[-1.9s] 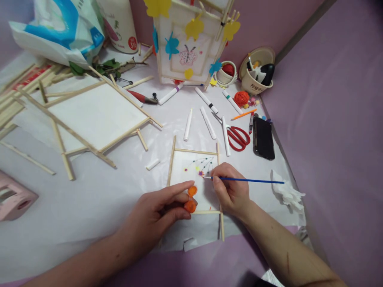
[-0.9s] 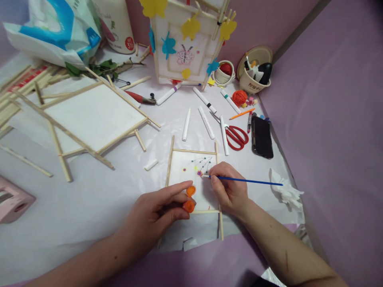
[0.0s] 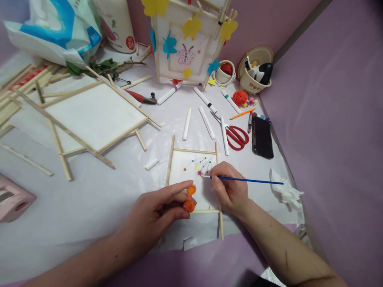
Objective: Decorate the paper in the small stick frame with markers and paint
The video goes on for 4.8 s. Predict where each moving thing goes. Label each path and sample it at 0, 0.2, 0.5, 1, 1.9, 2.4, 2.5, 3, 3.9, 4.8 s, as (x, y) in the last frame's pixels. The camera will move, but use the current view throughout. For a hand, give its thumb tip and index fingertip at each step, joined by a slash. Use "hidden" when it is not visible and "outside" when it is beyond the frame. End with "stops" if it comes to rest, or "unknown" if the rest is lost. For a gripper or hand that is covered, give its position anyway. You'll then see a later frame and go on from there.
blue paintbrush: (243, 179) (254, 186) (278, 204) (269, 241) (262, 194) (242, 182) (242, 181) (240, 181) (241, 183) (242, 187)
right hand: (214, 178)/(212, 181) (220, 181)/(217, 182) (241, 189)/(239, 188) (213, 212)/(207, 214) (222, 183)/(217, 184) (213, 177)/(209, 180) (213, 177)/(209, 180) (212, 177)/(208, 181) (213, 178)/(209, 182) (213, 180)/(208, 181)

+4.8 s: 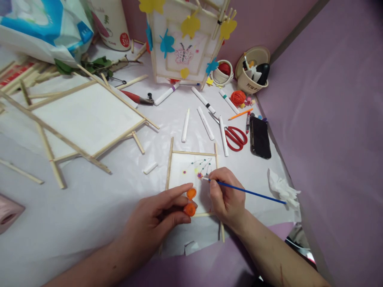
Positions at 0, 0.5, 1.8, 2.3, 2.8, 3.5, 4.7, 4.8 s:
blue paintbrush: (244, 190) (240, 191) (270, 237) (276, 231) (243, 192) stops
right hand: (214, 183)/(209, 184) (212, 184)/(208, 186) (218, 216)/(212, 220) (223, 200)/(219, 200) (211, 183)/(208, 186) stops

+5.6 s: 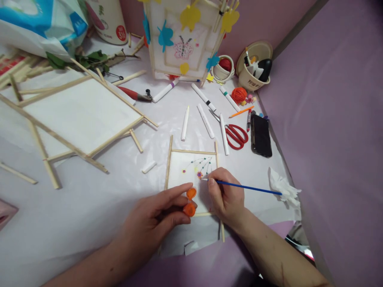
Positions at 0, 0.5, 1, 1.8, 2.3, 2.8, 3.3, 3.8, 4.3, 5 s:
blue paintbrush: (241, 186) (244, 187) (243, 186) (242, 185) (240, 183) (242, 185) (250, 188) (289, 223) (268, 187) (267, 232)
left hand: (185, 214)/(196, 188) (185, 213)/(196, 188) (186, 213)/(195, 187) (185, 213)/(196, 187) (185, 212)/(195, 186) (185, 212)/(193, 187) (186, 212)/(194, 187) (188, 210)/(188, 181) (190, 211)/(191, 182) (192, 221)/(194, 192)
right hand: (212, 181)/(208, 185) (213, 181)/(209, 185) (213, 182)/(209, 185) (213, 179)/(209, 183) (212, 180)/(208, 184) (213, 179)/(209, 184) (218, 181)/(213, 185) (247, 183)/(237, 175) (238, 178)/(225, 172) (222, 219)/(218, 226)

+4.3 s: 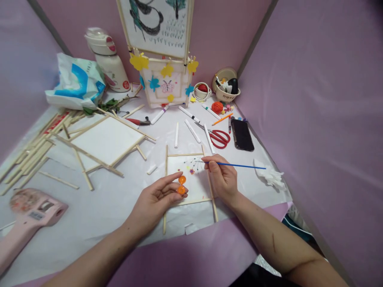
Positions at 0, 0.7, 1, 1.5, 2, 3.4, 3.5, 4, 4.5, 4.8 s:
blue paintbrush: (232, 165) (227, 190) (238, 183) (215, 168) (215, 166) (214, 166) (213, 166) (221, 165) (228, 179) (225, 185)
left hand: (182, 192)/(183, 174) (184, 200)/(185, 180) stops
right hand: (212, 163)/(203, 161) (201, 190)/(196, 191) (213, 181)/(208, 181) (197, 169)/(195, 173) (197, 169)/(194, 171) (196, 169)/(194, 172) (196, 169)/(194, 172) (200, 167)/(198, 170) (207, 180)/(202, 183) (200, 185)/(198, 193)

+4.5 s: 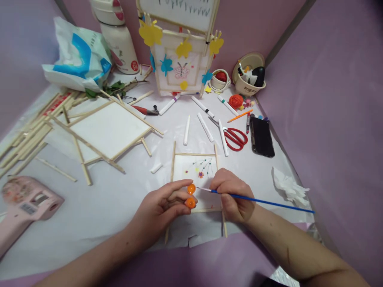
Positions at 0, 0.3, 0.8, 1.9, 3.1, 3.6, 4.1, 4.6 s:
blue paintbrush: (253, 200) (247, 207) (246, 176) (235, 175) (235, 175) (246, 181) (248, 211) (254, 196)
right hand: (223, 195)/(216, 198) (215, 201)/(210, 209) (220, 177)/(215, 179) (212, 174)/(208, 178) (212, 174)/(208, 179) (218, 178)/(212, 180) (216, 204)/(212, 210) (225, 190)/(219, 192)

